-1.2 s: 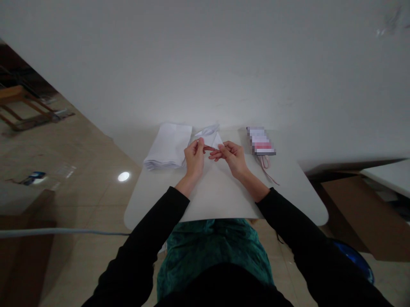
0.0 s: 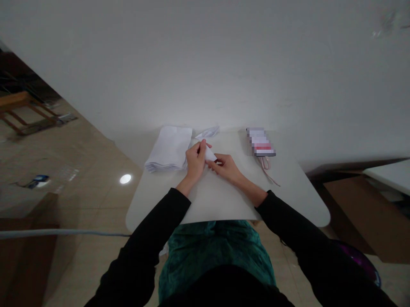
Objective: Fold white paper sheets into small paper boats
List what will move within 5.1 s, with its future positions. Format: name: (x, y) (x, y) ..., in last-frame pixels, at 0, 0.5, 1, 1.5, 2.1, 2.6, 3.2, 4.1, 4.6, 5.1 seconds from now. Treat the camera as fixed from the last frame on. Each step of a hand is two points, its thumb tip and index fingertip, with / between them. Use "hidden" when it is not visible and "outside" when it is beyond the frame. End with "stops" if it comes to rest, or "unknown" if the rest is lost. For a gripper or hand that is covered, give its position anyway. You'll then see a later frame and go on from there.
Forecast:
folded white paper: (209, 154) (220, 143) (223, 151) (228, 152) (225, 142) (218, 150) (215, 144) (216, 148) (218, 151) (216, 145)
left hand: (204, 140)/(210, 148) (218, 147)/(219, 153) (223, 152)/(223, 158) (225, 154)/(229, 156) (220, 149)/(221, 154) (216, 146)/(222, 142) (214, 143)/(213, 145) (218, 152)/(215, 142) (216, 147)/(219, 145) (217, 148)/(214, 146)
right hand: (206, 162)/(208, 167) (219, 148)/(219, 155) (224, 144)/(223, 149) (234, 139)/(228, 144) (227, 142)/(228, 150) (221, 150)/(220, 149) (217, 150)/(219, 149) (220, 149)/(222, 147) (225, 149)/(222, 145) (221, 150)/(217, 147)

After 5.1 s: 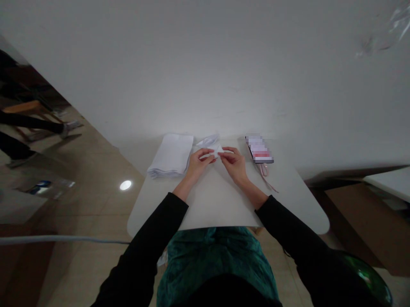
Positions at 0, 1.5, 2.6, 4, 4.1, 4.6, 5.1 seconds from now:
folded white paper: (216, 152) (217, 161) (219, 155) (218, 159) (220, 160) (216, 158) (216, 156)
left hand: (217, 155)/(214, 153) (217, 156)/(219, 156) (222, 156)/(217, 162) (217, 155)/(218, 156) (219, 157)/(219, 157) (215, 154)/(212, 151) (216, 154)/(215, 152)
right hand: (221, 157)/(218, 154) (219, 156)/(221, 158) (222, 152)/(223, 163) (218, 157)/(223, 163) (217, 160)/(223, 166) (217, 157)/(220, 168) (220, 154)/(221, 164)

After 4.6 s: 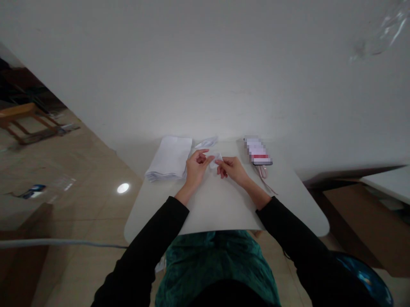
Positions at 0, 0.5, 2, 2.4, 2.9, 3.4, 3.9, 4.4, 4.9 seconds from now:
folded white paper: (216, 160) (216, 159) (223, 164) (222, 165) (222, 161) (221, 166) (221, 164) (213, 165) (216, 165)
left hand: (215, 157)/(211, 154) (215, 157)/(215, 154) (224, 167)/(224, 167) (223, 165)/(222, 164) (224, 165)/(222, 164) (221, 166)/(221, 166) (216, 159)/(218, 164) (208, 152)/(220, 157) (204, 153)/(225, 154)
right hand: (216, 160)/(219, 171) (219, 156)/(221, 167) (225, 161)/(224, 162) (225, 161)/(223, 161) (225, 161)/(223, 161) (228, 165)/(220, 165) (219, 166)/(218, 166) (215, 169)/(212, 171) (217, 167)/(215, 169)

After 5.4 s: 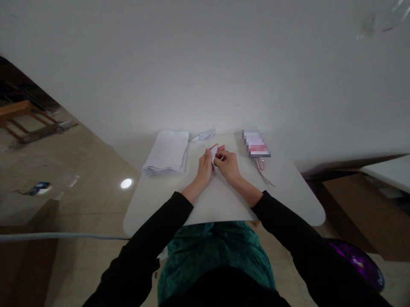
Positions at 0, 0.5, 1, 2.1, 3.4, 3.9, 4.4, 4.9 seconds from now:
left hand: (208, 149)/(220, 145) (209, 149)/(221, 148) (220, 153)/(219, 150) (212, 147)/(214, 148) unknown
right hand: (214, 158)/(213, 161) (216, 157)/(214, 161) (215, 158)/(211, 159) (216, 154)/(216, 155) (212, 158)/(212, 160) (212, 162)/(207, 163) (215, 161)/(211, 164) (215, 149)/(217, 150)

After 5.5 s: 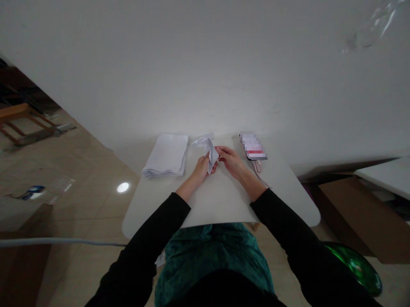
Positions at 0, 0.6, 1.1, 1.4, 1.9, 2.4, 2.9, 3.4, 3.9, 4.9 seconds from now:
left hand: (213, 150)/(218, 157) (215, 153)/(219, 165) (210, 149)/(214, 158) (209, 149)/(215, 160) (211, 154)/(219, 161) (205, 152)/(214, 159) (214, 153)/(217, 148) (215, 153)/(220, 151) (210, 152)/(215, 162) (212, 152)/(223, 157)
right hand: (217, 150)/(214, 150) (215, 157)/(213, 154) (213, 157)/(210, 153) (211, 159)/(209, 151) (210, 158)/(209, 152) (213, 156)/(209, 153) (216, 155)/(214, 157) (215, 159)/(213, 158) (215, 151)/(213, 153) (210, 160)/(212, 154)

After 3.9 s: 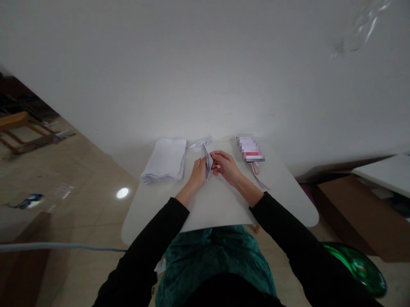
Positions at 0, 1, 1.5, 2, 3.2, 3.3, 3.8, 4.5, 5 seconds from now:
folded white paper: (208, 159) (206, 157) (206, 158) (209, 163) (211, 161) (210, 162) (206, 169) (209, 167) (212, 167)
left hand: (207, 155)/(213, 165) (209, 155)/(220, 160) (212, 157)/(220, 164) (199, 152)/(210, 157) (210, 159)/(213, 156) (210, 159)/(213, 157) (214, 161)/(214, 159) (212, 159)/(213, 162) (214, 164)/(213, 168)
right hand: (212, 155)/(210, 156) (207, 163)/(210, 157) (207, 162)/(211, 161) (212, 155)/(216, 159) (217, 157)/(218, 159) (216, 159)/(217, 159) (211, 165)/(213, 161) (212, 161)/(215, 160) (214, 160)/(217, 159)

